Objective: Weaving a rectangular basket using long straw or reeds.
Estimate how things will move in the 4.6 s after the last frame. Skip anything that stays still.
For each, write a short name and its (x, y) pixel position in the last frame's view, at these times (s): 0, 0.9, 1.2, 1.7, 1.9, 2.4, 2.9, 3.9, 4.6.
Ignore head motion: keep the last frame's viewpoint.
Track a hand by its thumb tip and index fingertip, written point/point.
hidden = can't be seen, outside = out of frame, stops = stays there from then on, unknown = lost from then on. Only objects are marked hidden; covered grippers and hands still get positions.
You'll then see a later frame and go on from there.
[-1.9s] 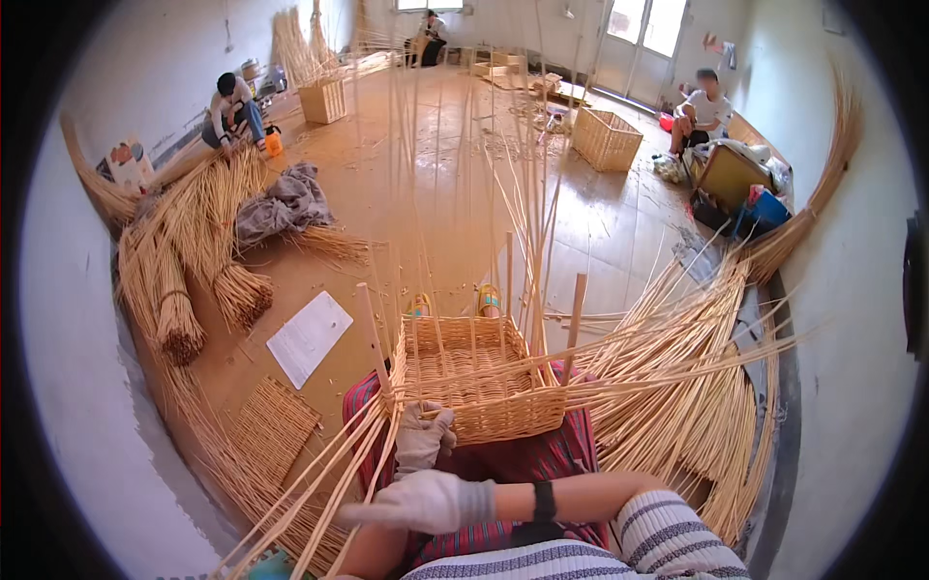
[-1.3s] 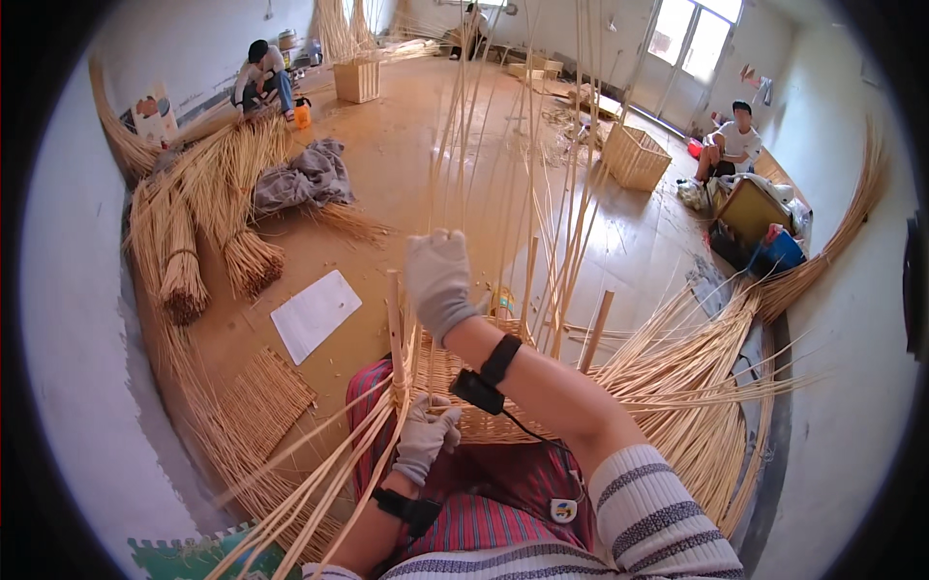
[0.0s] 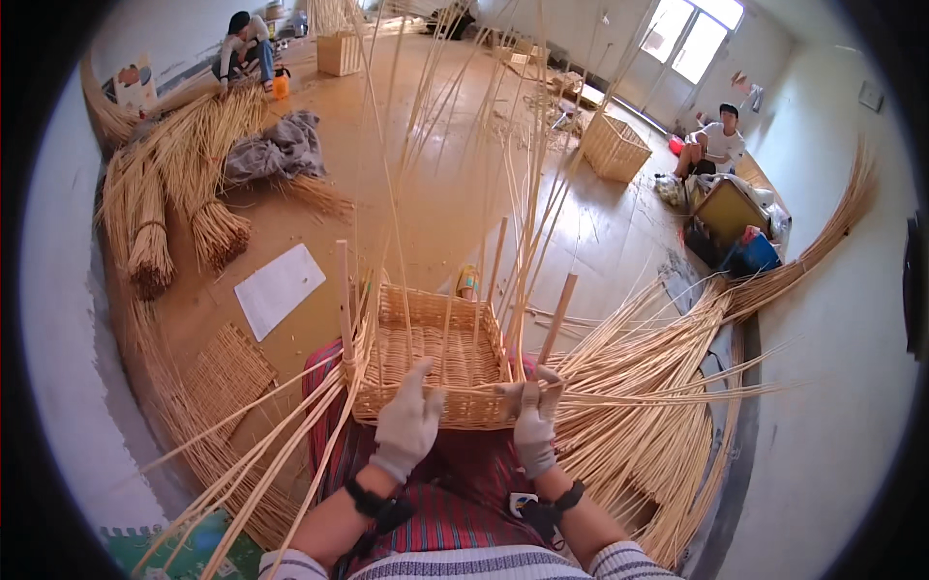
unfinished rectangular wicker basket: (433, 360) (449, 365) (436, 368) (450, 359) (451, 348) (442, 350) (455, 352) (425, 353) (424, 346)
left hand: (430, 391)/(423, 372) (469, 358)/(464, 345) (502, 381)/(491, 377) (473, 413)/(473, 395) (353, 403)/(346, 389) (325, 409)/(328, 400) (351, 398)/(347, 370) (385, 377)/(364, 347) (380, 365)/(352, 336)
right hand: (528, 392)/(535, 378) (598, 385)/(600, 380) (571, 321)/(582, 294) (545, 357)/(548, 340) (541, 357)/(553, 334) (341, 502)/(313, 465) (379, 535)/(396, 517) (415, 321)/(413, 310) (477, 345)/(494, 320)

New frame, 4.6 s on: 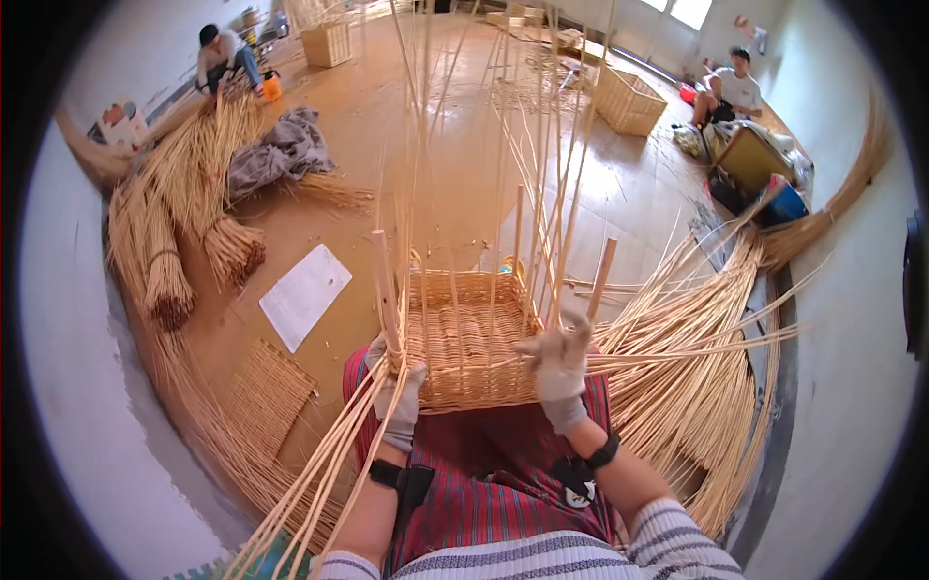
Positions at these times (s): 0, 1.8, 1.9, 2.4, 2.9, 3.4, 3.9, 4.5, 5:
unfinished rectangular wicker basket: (467, 342) (490, 341) (480, 341) (482, 344) (476, 340) (489, 342) (483, 342) (480, 340) (473, 341)
left hand: (423, 367)/(389, 339) (480, 341)/(465, 328) (515, 351)/(508, 343) (528, 357)/(526, 357) (396, 390)/(383, 373) (409, 440)/(391, 393) (408, 417)/(402, 397) (400, 418)/(401, 401) (444, 377)/(448, 348)
right hand: (525, 337)/(540, 308) (603, 350)/(600, 344) (600, 335)/(603, 321) (590, 371)/(593, 353) (537, 356)/(545, 339) (407, 524)/(383, 506) (541, 323)/(544, 315) (473, 499)/(456, 493) (530, 343)/(524, 337)

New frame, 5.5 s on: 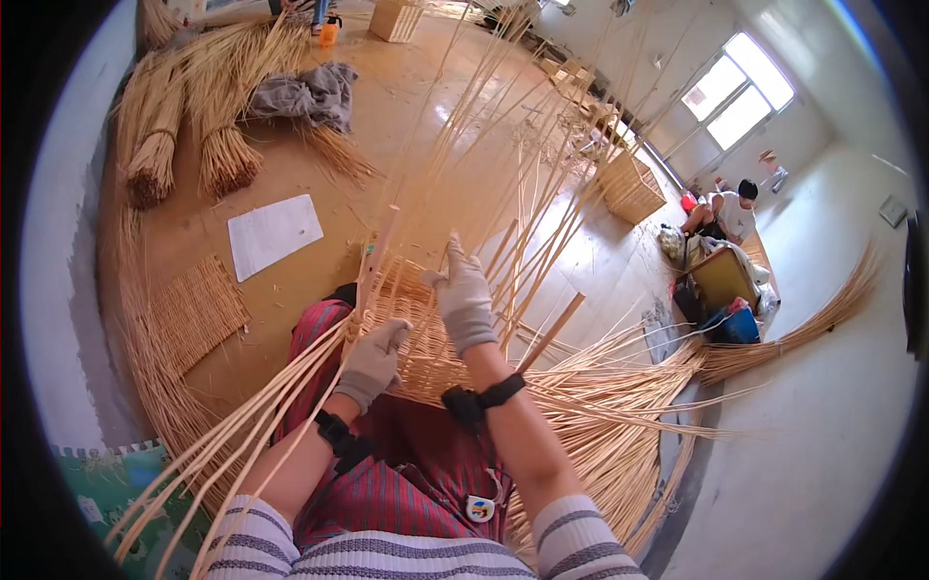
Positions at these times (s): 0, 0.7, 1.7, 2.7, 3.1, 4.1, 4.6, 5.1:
unfinished rectangular wicker basket: (424, 333) (431, 337) (436, 342) (430, 340) (419, 331) (442, 338) (449, 345) (434, 342)
left hand: (403, 336)/(408, 328) (414, 332)/(396, 326) (450, 314)/(429, 297) (510, 396)/(520, 345) (494, 388)/(502, 350) (359, 358)/(360, 353) (348, 351)/(345, 326) (350, 300)/(363, 281)
right hand: (437, 267)/(456, 226) (511, 368)/(497, 364) (539, 375)/(535, 372) (607, 349)/(607, 335) (471, 404)/(470, 374) (514, 350)/(527, 349) (314, 494)/(309, 461) (486, 335)/(473, 342)

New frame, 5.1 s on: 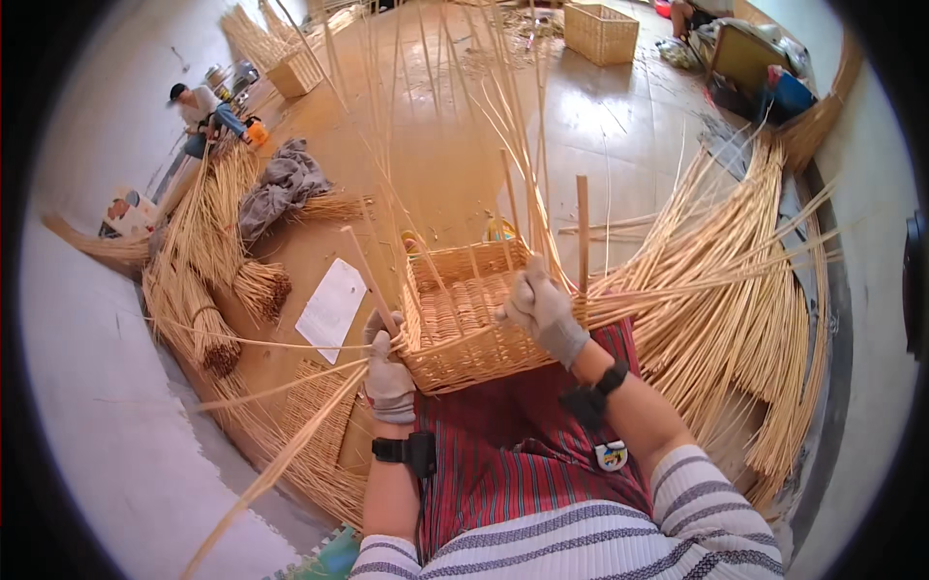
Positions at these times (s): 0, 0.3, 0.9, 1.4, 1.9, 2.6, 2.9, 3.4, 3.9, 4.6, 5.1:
left hand: (381, 334)/(383, 310) (429, 353)/(405, 323) (431, 338)/(407, 321) (431, 329)/(405, 321) (441, 366)/(430, 348) (467, 317)/(466, 326) (470, 319)/(465, 323) (477, 317)/(466, 318) (511, 303)/(505, 304) (485, 346)/(476, 331) (421, 375)/(395, 352)
right hand: (503, 287)/(497, 301) (522, 308)/(522, 304) (399, 252)/(382, 206) (454, 365)/(447, 328) (532, 345)/(532, 323) (480, 259)/(475, 212) (454, 225)/(460, 179) (521, 280)/(511, 312) (602, 285)/(607, 278) (533, 318)/(531, 294) (394, 302)/(399, 280)

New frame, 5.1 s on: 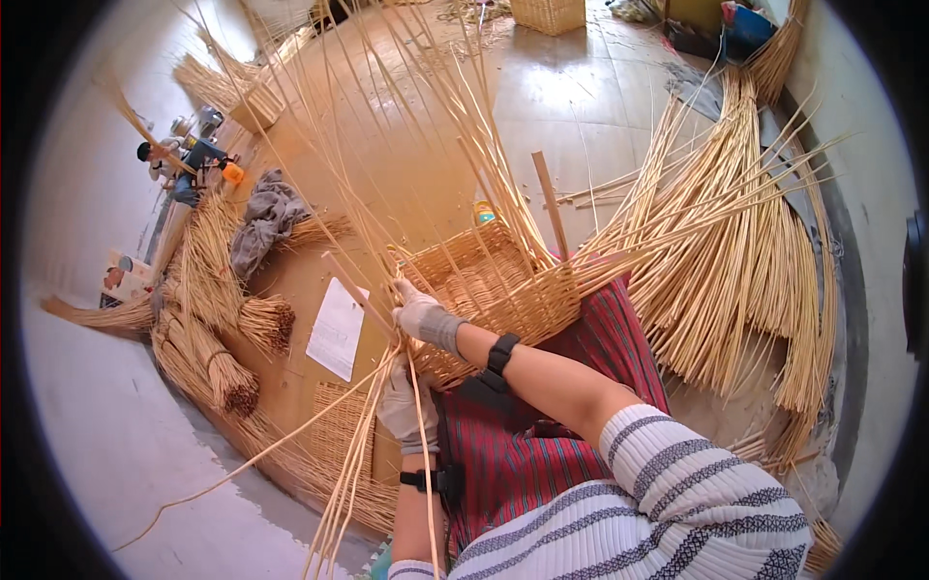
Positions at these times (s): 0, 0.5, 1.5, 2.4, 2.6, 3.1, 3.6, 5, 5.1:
unfinished rectangular wicker basket: (486, 297) (490, 298) (473, 300) (470, 302) (468, 302) (476, 294) (461, 306) (473, 298) (471, 297)
left hand: (430, 375)/(400, 358) (420, 375)/(403, 373) (447, 350)/(412, 325) (441, 329)/(442, 331) (440, 335)/(442, 336) (430, 318)/(414, 320) (477, 298)/(482, 309) (528, 269)/(530, 279) (533, 271)/(533, 278)
right hand: (390, 309)/(391, 287) (369, 307)/(369, 306) (497, 318)/(492, 312) (412, 263)/(403, 208) (508, 270)/(502, 260) (525, 287)/(525, 282) (467, 229)/(453, 205) (523, 220)/(520, 172) (540, 241)/(545, 195)

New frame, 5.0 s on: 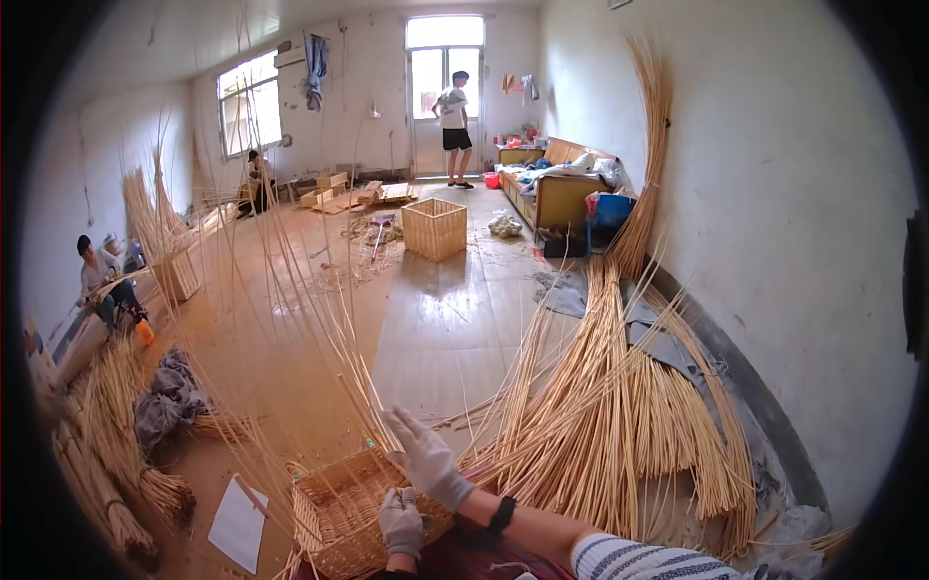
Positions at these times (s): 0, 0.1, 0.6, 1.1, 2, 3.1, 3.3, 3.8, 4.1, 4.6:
left hand: (408, 488)/(411, 496) (412, 489)/(414, 494) (307, 565)/(301, 561) (320, 571)/(301, 553) (338, 545)/(315, 539) (330, 552)/(305, 546) (358, 534)/(338, 523) (352, 521)/(366, 533) (354, 518)/(365, 531) (341, 495)/(321, 504)
right hand: (395, 452)/(389, 415) (411, 466)/(411, 432) (403, 528)/(395, 513) outside (388, 531)/(387, 527) (413, 509)/(410, 507) (416, 510)/(411, 512) (329, 479)/(298, 452) (330, 459)/(327, 419) (428, 489)/(424, 488)

